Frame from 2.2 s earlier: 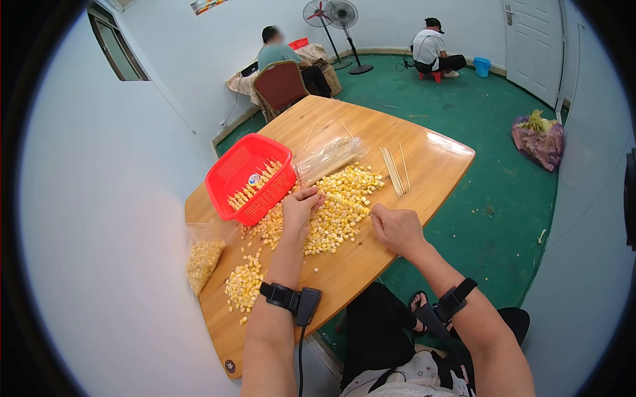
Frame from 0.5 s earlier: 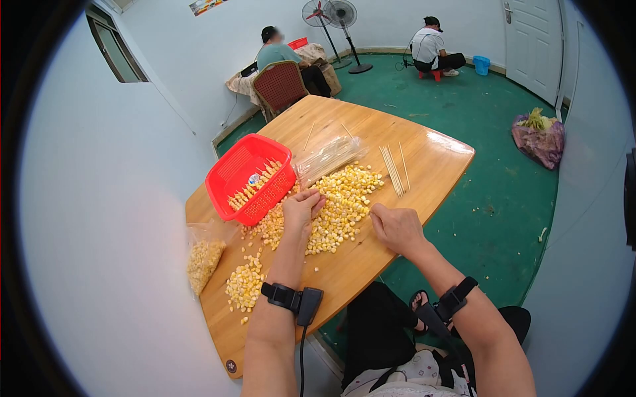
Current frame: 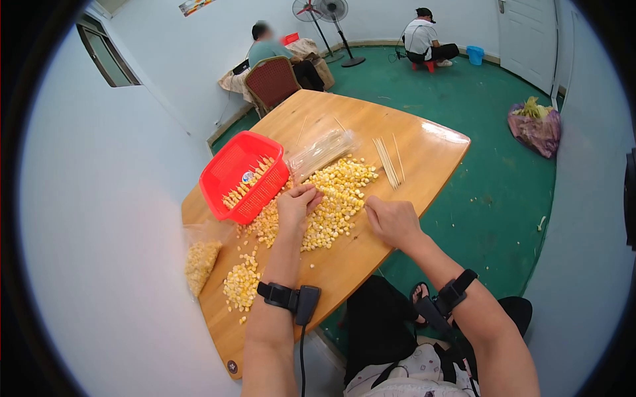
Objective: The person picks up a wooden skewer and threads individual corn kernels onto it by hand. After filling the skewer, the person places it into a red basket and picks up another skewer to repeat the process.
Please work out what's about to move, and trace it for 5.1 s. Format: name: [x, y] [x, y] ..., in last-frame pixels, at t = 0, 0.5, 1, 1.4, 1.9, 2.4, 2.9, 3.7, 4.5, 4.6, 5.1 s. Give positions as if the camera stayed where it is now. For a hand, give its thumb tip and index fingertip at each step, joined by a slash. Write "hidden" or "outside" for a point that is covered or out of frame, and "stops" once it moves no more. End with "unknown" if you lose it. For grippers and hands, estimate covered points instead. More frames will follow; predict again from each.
left hand: [314, 188]/[313, 185] [300, 186]/[297, 182] [307, 199]/[307, 197] [310, 199]/[310, 197] [313, 205]/[310, 203] [306, 187]/[307, 185] [310, 188]/[309, 183] stops

